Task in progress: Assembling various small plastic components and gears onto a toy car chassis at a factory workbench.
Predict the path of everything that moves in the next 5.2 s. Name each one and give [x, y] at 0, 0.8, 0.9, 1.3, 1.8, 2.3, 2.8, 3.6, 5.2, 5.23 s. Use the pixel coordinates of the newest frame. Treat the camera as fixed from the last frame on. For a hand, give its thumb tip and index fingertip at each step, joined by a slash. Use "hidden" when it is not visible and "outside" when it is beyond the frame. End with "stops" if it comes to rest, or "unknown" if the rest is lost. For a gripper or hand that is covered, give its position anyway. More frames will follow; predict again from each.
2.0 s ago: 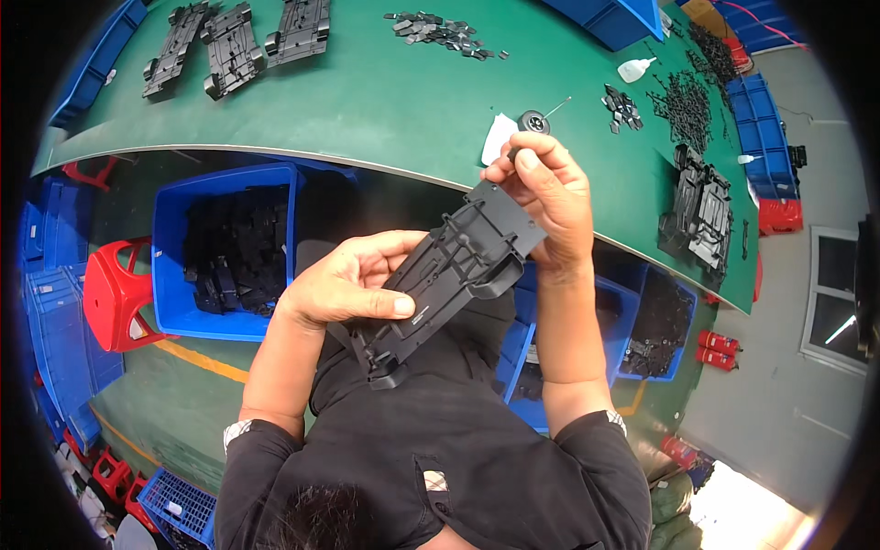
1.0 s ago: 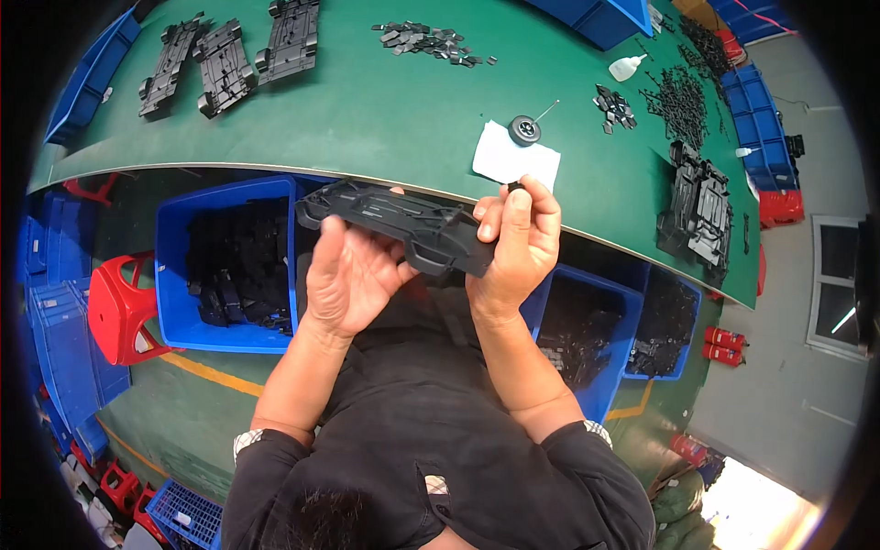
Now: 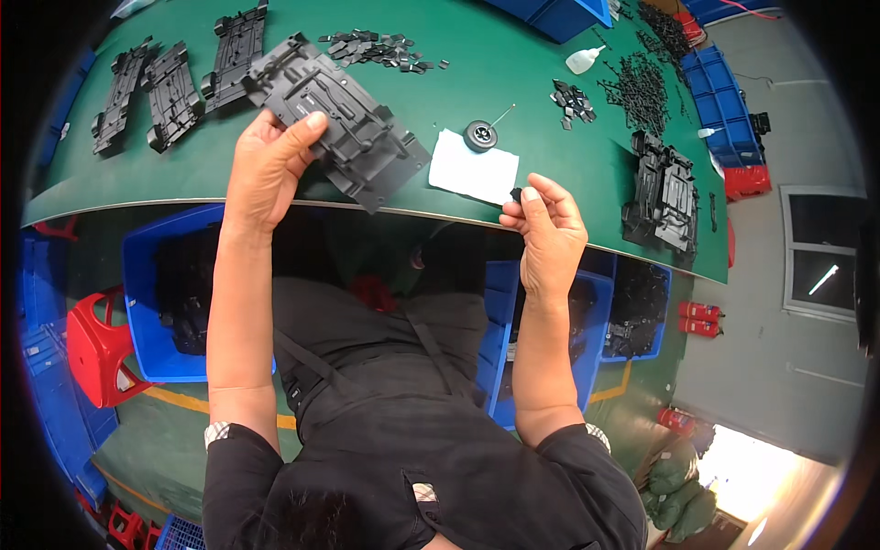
black toy car chassis: [334, 124] [336, 121] [336, 121] [338, 120] [337, 121] [342, 124] [301, 175] [295, 214] [311, 248] [310, 242]
small black plastic tab: [517, 194] [493, 171] [489, 171] [478, 174] [526, 164] [495, 185] [439, 224] [426, 241] [420, 230] [419, 228]
left hand: [314, 117]/[316, 97] [305, 104]/[318, 87] [306, 103]/[321, 87] [306, 102]/[321, 88] [309, 104]/[324, 91] [336, 127]/[334, 98] [308, 188]/[284, 149] [329, 257]/[284, 201] [357, 278]/[333, 237] [348, 273]/[316, 228]
right hand: [529, 192]/[529, 180] [504, 176]/[504, 159] [500, 177]/[501, 154] [493, 179]/[493, 152] [535, 167]/[544, 151] [504, 190]/[507, 177] [451, 226]/[452, 215] [436, 246]/[440, 232] [428, 243]/[433, 226] [430, 241]/[436, 223]

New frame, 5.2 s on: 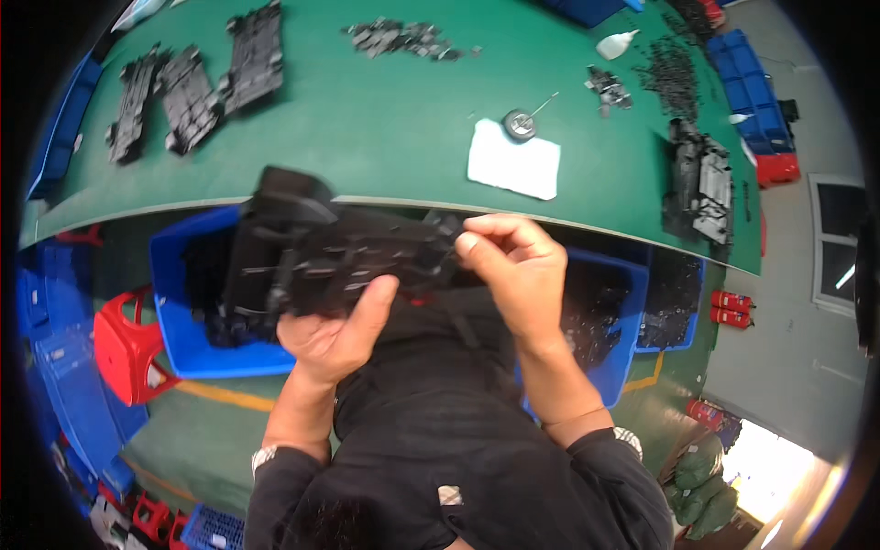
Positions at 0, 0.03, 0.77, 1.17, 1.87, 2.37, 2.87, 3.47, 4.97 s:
black toy car chassis: [344, 257] [342, 251] [319, 211] [328, 210] [313, 217] [313, 214] [341, 185] [372, 189] [370, 185]
small black plastic tab: hidden hidden hidden [540, 164] [515, 165] [532, 163] [476, 276] [463, 287] [448, 275]
left hand: [393, 285]/[366, 245] [384, 279]/[348, 236] [325, 235]/[289, 194] [336, 235]/[300, 195] [326, 238]/[290, 206] [332, 236]/[294, 203] [366, 196]/[331, 167] [403, 209]/[368, 165] [408, 222]/[377, 186]
right hand: [464, 243]/[468, 225] [467, 241]/[472, 222] [610, 120]/[612, 120] [550, 164]/[547, 154] [525, 163]/[526, 159] [544, 174]/[548, 158] [476, 288]/[482, 284] [469, 300]/[467, 296] [461, 287]/[449, 282]

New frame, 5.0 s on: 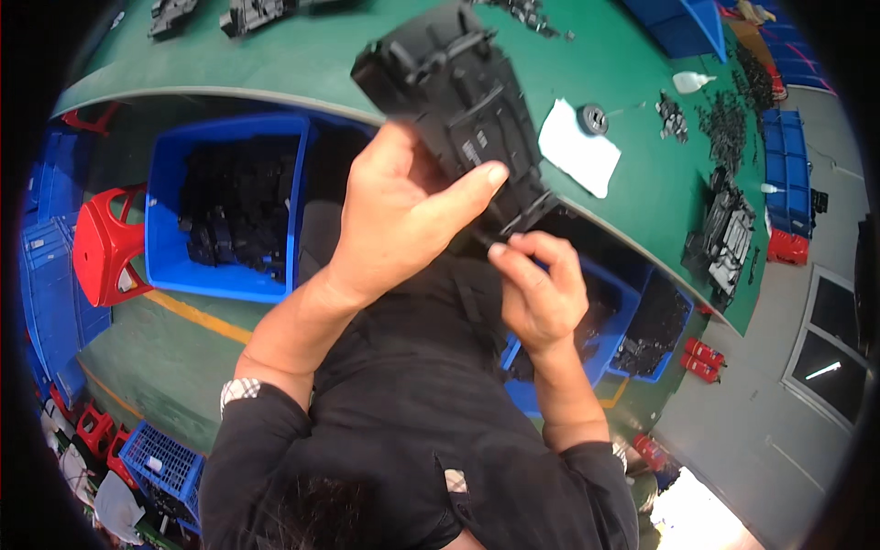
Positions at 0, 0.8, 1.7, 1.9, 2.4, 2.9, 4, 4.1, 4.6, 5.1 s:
black toy car chassis: [465, 121] [378, 95] [388, 114] [389, 115] [389, 114] [389, 115] [444, 170] [460, 190] [487, 217] [487, 220]
small black plastic flap: hidden hidden [572, 154] [575, 155] [583, 161] [581, 161] [561, 202] [550, 206] [545, 220] [541, 218]
left hand: [492, 171]/[471, 125] [381, 100]/[369, 74] [388, 118]/[380, 91] [385, 118]/[380, 90] [384, 117]/[377, 87] [385, 118]/[378, 90] [441, 188]/[448, 144] [457, 211]/[468, 167] [469, 253]/[488, 209] [469, 258]/[485, 220]
right hand: [502, 257]/[498, 248] [474, 19]/[490, 12] [585, 154]/[578, 164] [589, 155]/[582, 168] [597, 160]/[593, 172] [594, 164]/[592, 174] [555, 210]/[576, 207] [542, 217]/[562, 212] [546, 229]/[558, 225] [542, 228]/[555, 224]

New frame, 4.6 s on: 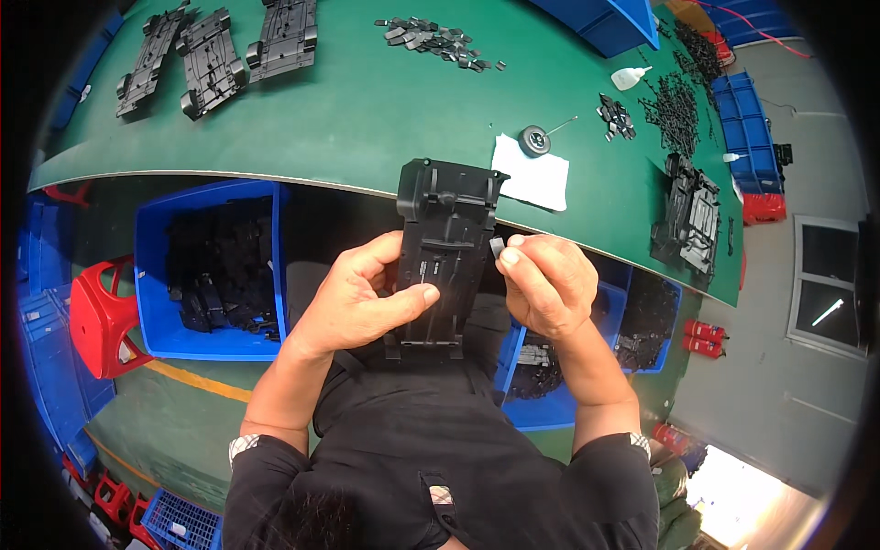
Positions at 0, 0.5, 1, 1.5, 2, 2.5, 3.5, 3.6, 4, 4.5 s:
black toy car chassis: [444, 254] [445, 257] [449, 258] [452, 260] [454, 258] [451, 259] [443, 260] [443, 258] [408, 227] [359, 177]
left hand: [433, 290]/[444, 247] [434, 295]/[443, 257] [437, 296]/[445, 260] [437, 298]/[443, 269] [437, 296]/[441, 272] [439, 296]/[445, 270] [433, 294]/[437, 271] [433, 293]/[438, 269] [406, 254]/[412, 218] [362, 191]/[363, 159]
right hand: [501, 254]/[507, 251] [497, 254]/[505, 251] [498, 253]/[510, 247] [500, 250]/[511, 247] [504, 243]/[514, 240] [502, 240]/[509, 239] [498, 242]/[499, 239] [498, 240]/[499, 236] [482, 218]/[496, 191] [426, 46]/[432, 40]

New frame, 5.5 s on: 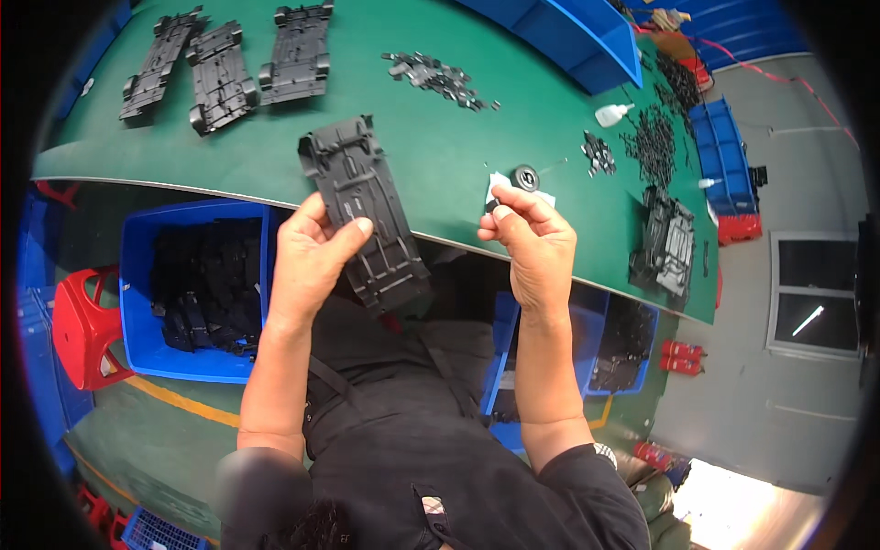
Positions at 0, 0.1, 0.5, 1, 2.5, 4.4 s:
black toy car chassis: [363, 213] [366, 212] [364, 211] [363, 207] [460, 257] hidden
small black plastic flap: [491, 206] [509, 218] [532, 219] [526, 214] [484, 274] [464, 271]
left hand: [367, 222]/[364, 192] [366, 220]/[363, 192] [364, 220]/[358, 189] [364, 221]/[358, 192] [454, 296]/[459, 260] unknown
right hand: [502, 208]/[495, 191] [518, 220]/[513, 205] [539, 222]/[538, 209] [536, 218]/[535, 204] [482, 284]/[497, 281] [464, 282]/[477, 275]

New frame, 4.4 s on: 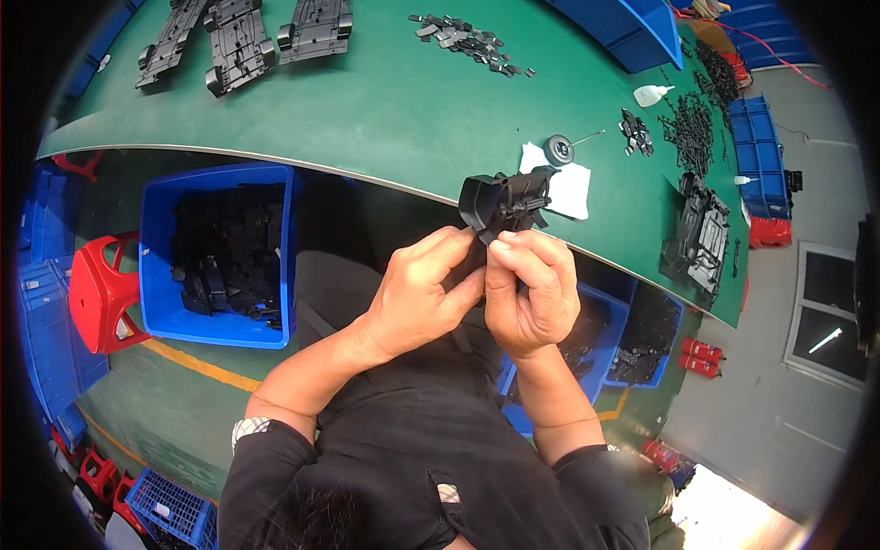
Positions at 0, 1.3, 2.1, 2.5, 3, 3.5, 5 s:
black toy car chassis: hidden [498, 213] [478, 222] [586, 254] [718, 273] [725, 267] hidden
right hand: [486, 250]/[500, 243] [485, 246]/[493, 238] [518, 264]/[547, 242] [583, 302]/[582, 285] [715, 313]/[714, 294] [731, 285]/[732, 282] [636, 146]/[641, 142]

